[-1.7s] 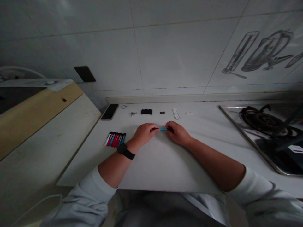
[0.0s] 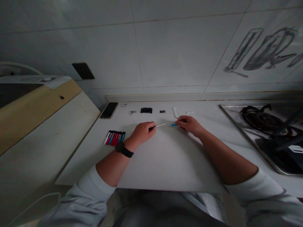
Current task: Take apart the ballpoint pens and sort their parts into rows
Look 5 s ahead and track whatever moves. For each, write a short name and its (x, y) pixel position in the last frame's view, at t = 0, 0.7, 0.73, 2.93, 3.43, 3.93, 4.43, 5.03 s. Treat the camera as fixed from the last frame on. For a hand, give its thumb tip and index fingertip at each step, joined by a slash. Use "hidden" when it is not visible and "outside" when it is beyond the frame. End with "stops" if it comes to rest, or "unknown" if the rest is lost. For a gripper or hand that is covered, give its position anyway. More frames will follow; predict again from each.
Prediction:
blue pen barrel with black end: (176, 124) (188, 117) (188, 116) (121, 138) stops
black pen grip section: (151, 129) (152, 129) (152, 129) hidden (156, 134) (155, 134) (155, 134) (155, 130)
white ink refill: (160, 125) (160, 126) (160, 126) hidden (162, 131) (162, 131) stops
right hand: (174, 122)/(178, 125) (186, 114)/(190, 117) (187, 112)/(190, 116) (128, 127)/(129, 121) (181, 125)/(181, 124) (197, 117)/(196, 116) (198, 113)/(195, 110) (167, 129)/(167, 134)

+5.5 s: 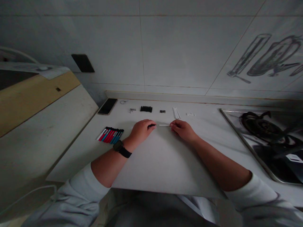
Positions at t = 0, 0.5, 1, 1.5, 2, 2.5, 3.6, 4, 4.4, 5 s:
black pen grip section: (151, 125) (150, 127) (152, 129) (152, 129) (146, 122) (150, 125) (152, 127) (161, 126) (159, 124) (159, 122)
white ink refill: (165, 125) (169, 122) (186, 107) (179, 113) hidden hidden hidden hidden hidden hidden
left hand: (155, 127)/(157, 125) (155, 127)/(156, 127) (156, 129)/(157, 130) (156, 129)/(157, 131) (151, 120)/(151, 122) (154, 123)/(155, 125) (157, 130)/(157, 123) (158, 127)/(157, 130) (156, 124)/(152, 131) (155, 123)/(152, 129)
right hand: (170, 125)/(171, 129) (176, 119)/(177, 121) (185, 100)/(184, 103) (179, 110)/(179, 110) (150, 119)/(152, 119) (170, 106)/(169, 107) (154, 126)/(156, 130) (163, 122)/(167, 131) (161, 123)/(162, 127) (160, 123)/(160, 124)

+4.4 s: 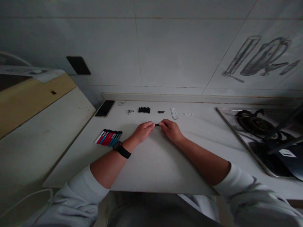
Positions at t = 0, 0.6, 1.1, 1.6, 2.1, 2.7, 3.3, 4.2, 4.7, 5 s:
black pen grip section: (157, 125) (157, 123) (159, 121) (156, 122) (156, 122) (161, 117) (158, 110) (152, 110) stops
left hand: (155, 125)/(151, 132) (153, 123)/(151, 130) (145, 119)/(144, 125) (129, 114)/(127, 117) (133, 112)/(128, 114) (162, 131)/(156, 137) (163, 135)/(157, 139) stops
right hand: (159, 123)/(160, 127) (158, 123)/(158, 125) (160, 122)/(160, 121) (159, 123)/(158, 122) (158, 123)/(157, 123) (165, 118)/(163, 116) (161, 107)/(158, 106) (151, 114)/(151, 109) stops

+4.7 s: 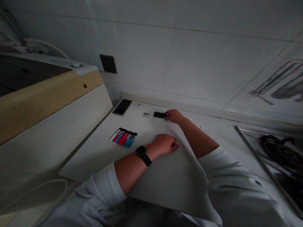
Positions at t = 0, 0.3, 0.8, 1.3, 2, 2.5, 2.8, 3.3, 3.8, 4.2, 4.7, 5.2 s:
left hand: (179, 146)/(172, 148) (179, 146)/(173, 147) (179, 146)/(172, 148) (179, 143)/(172, 146) (173, 138)/(170, 141) (172, 140)/(170, 143) (172, 141)/(170, 144) (172, 141)/(170, 144) (172, 141)/(170, 144) (173, 141)/(171, 144) (141, 123)/(138, 122) (134, 139)/(131, 139)
right hand: (166, 119)/(166, 115) (165, 119)/(165, 114) (164, 118)/(164, 113) (186, 123)/(183, 121) (178, 141)/(179, 147) (176, 145)/(174, 147) stops

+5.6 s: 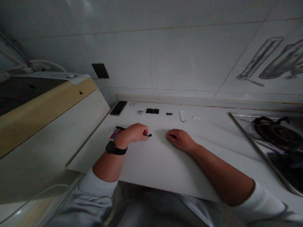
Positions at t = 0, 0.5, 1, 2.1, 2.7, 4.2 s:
blue pen barrel with black end: (147, 136) (162, 133) (164, 129) (164, 126) (165, 129) (167, 129)
left hand: (146, 138)/(147, 137) (165, 136)/(166, 134) (166, 131)/(163, 128) (166, 124)/(164, 124) (168, 128)/(166, 128) (169, 130)/(168, 129)
right hand: (168, 136)/(167, 139) (168, 136)/(165, 136) (168, 136)/(167, 136) (185, 122)/(183, 121) (204, 119)/(202, 118) (213, 125)/(211, 124)

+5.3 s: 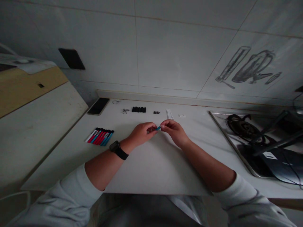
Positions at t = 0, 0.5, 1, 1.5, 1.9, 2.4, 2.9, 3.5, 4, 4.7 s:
white ink refill: hidden hidden hidden hidden hidden (173, 116) (175, 117) (181, 126) (171, 128) (165, 128)
left hand: (157, 132)/(157, 131) (158, 132)/(158, 130) (157, 131)/(158, 129) (156, 131)/(157, 129) (156, 131)/(156, 129) (156, 131)/(156, 129) (156, 131)/(156, 130) (156, 131)/(156, 130) (151, 129)/(151, 128) (152, 129)/(152, 128)
right hand: (161, 127)/(162, 126) (161, 127)/(160, 126) (160, 129)/(160, 126) (160, 128)/(161, 126) (179, 120)/(176, 116) (176, 121)/(174, 119) (180, 120)/(180, 121) (187, 129)/(188, 128) (179, 132)/(176, 132) (175, 130)/(171, 130)

